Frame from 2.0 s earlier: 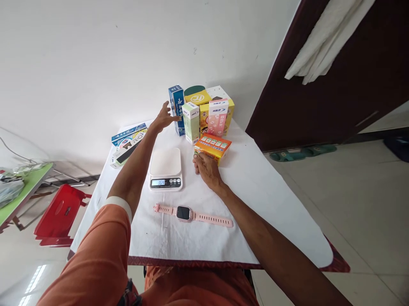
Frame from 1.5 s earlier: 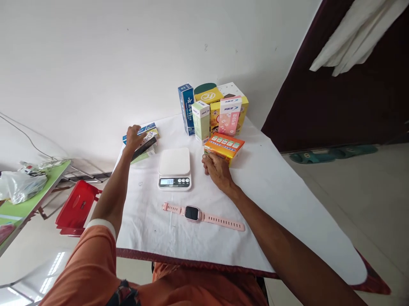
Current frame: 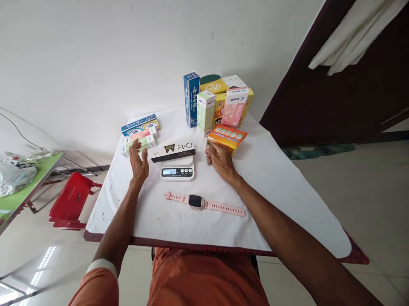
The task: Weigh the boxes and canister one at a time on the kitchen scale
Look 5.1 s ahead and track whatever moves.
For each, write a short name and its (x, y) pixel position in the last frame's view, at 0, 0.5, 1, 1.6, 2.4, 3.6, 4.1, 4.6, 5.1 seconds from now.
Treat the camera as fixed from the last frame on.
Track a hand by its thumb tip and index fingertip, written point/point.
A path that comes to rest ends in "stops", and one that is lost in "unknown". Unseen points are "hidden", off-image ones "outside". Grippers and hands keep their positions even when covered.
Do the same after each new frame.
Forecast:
black and white R&O box: (173, 151) (173, 151) (173, 150) (230, 126) (225, 129) stops
light green toothpaste box: (141, 147) (141, 147) (141, 147) (141, 147) (139, 146) (166, 148) (176, 153) stops
left hand: (144, 149)/(139, 139) (153, 151)/(144, 139) (173, 153)/(170, 146) (226, 132)/(222, 124) (142, 151)/(136, 142) (163, 158)/(160, 144) (174, 162)/(173, 145) (139, 151)/(134, 140) (171, 162)/(161, 141)
right hand: (204, 144)/(206, 154) (204, 143)/(206, 154) (205, 150)/(208, 155) (204, 154)/(204, 159) stops

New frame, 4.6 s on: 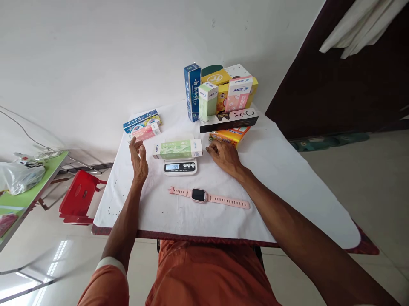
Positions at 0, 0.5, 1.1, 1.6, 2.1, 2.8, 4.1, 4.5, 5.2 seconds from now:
light green toothpaste box: (177, 150) (177, 150) (188, 128) (224, 111) (226, 115) stops
pink toothpaste box: (144, 133) (144, 133) (144, 133) (144, 133) (143, 134) (143, 147) (177, 148) (177, 148) (179, 139)
left hand: (141, 147)/(136, 136) (174, 157)/(163, 136) (185, 137)/(178, 124) (220, 120)/(212, 107) (151, 136)/(141, 127) (142, 153)/(137, 147) (119, 147)/(123, 145) (135, 142)/(129, 138) (177, 146)/(173, 135)

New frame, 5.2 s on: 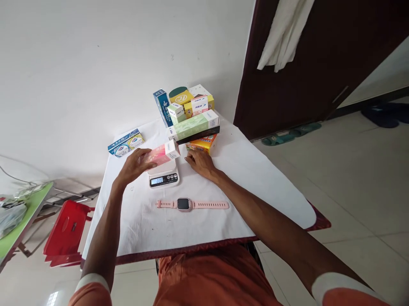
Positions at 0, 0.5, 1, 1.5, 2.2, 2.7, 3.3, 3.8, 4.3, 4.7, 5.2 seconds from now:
pink toothpaste box: (158, 155) (193, 117) stops
white and blue soap box: (121, 150) (121, 150) (121, 150) (123, 149) (130, 151) (151, 156) (160, 161) (160, 161) (160, 161) (161, 161) (153, 133)
left hand: (157, 162)/(153, 152) (193, 122)/(185, 113) (123, 143)/(114, 140) (127, 152)/(118, 149) (134, 156)/(127, 153) (153, 162)/(148, 150) (160, 166)/(151, 147) (135, 163)/(130, 154) (146, 166)/(138, 153) (162, 167)/(158, 155) (157, 139)/(150, 128)

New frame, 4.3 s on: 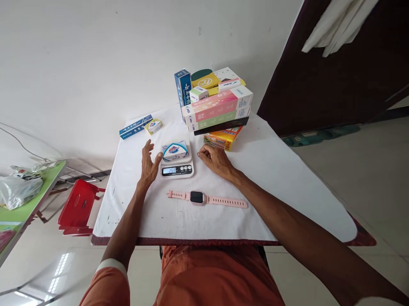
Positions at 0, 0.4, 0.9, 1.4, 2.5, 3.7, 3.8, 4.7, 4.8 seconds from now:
white and blue soap box: (175, 150) (175, 150) (174, 118) (213, 84) stops
dark blue toothpaste box: (136, 126) (136, 126) (136, 126) (136, 126) (138, 123) (127, 150) (138, 145) (173, 147) (171, 148)
left hand: (160, 154)/(151, 139) (175, 157)/(172, 144) (177, 125)/(169, 113) (215, 93)/(202, 83) (139, 132)/(133, 121) (130, 157)/(121, 159) (139, 159)/(129, 156) (169, 157)/(165, 140) (157, 144)/(147, 130)
right hand: (199, 154)/(202, 157) (200, 155)/(201, 157) (199, 154)/(201, 157) (200, 154)/(202, 157) (200, 154)/(203, 157) (200, 154)/(202, 157) (200, 153)/(202, 157) (202, 143)/(203, 156) (202, 144)/(203, 156)

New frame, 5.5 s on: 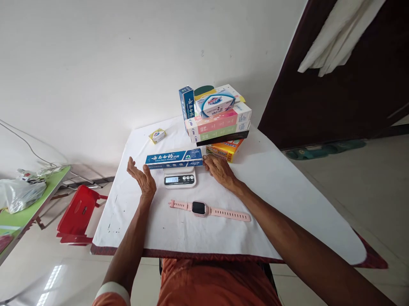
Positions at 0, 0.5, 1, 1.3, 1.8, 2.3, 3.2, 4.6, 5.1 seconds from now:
dark blue toothpaste box: (174, 158) (174, 158) (173, 158) (174, 156) (198, 169) (229, 168) (246, 168) stops
yellow soap box: (158, 136) (158, 136) (158, 136) (158, 136) (158, 136) (158, 136) (158, 134) (178, 158) (178, 158)
left hand: (142, 165)/(130, 156) (145, 164)/(133, 156) (170, 164)/(157, 146) (174, 164)/(174, 151) (201, 178)/(203, 162) (244, 172)/(244, 166) (161, 140)/(152, 133) (157, 153)/(154, 145) (144, 156)/(148, 155)
right hand: (203, 153)/(205, 167) (203, 155)/(205, 167) (203, 155)/(206, 166) (204, 153)/(206, 166) (284, 101)/(245, 133) (266, 135)/(242, 163) (201, 177)/(206, 191) stops

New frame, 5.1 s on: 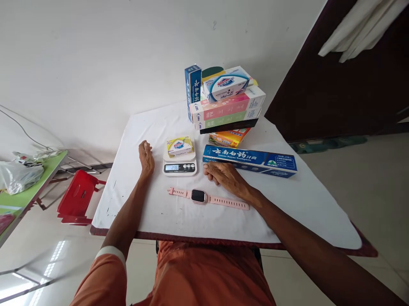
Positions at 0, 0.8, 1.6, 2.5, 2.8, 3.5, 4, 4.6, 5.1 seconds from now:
white and blue soap box: (226, 86) (226, 86) (226, 86) (226, 86) (225, 82) (176, 132) (179, 146) stops
yellow soap box: (180, 146) (180, 145) (235, 147) stops
left hand: (144, 142)/(149, 142) (184, 152)/(177, 134) (241, 156)/(236, 139) (221, 99)/(211, 71) (230, 97)/(220, 71) (179, 140)/(174, 124) (181, 153)/(175, 136) (149, 147)/(147, 143) (154, 147)/(150, 141)
right hand: (203, 164)/(208, 177) (203, 164)/(208, 176) (200, 170)/(202, 176) (201, 174)/(208, 179) stops

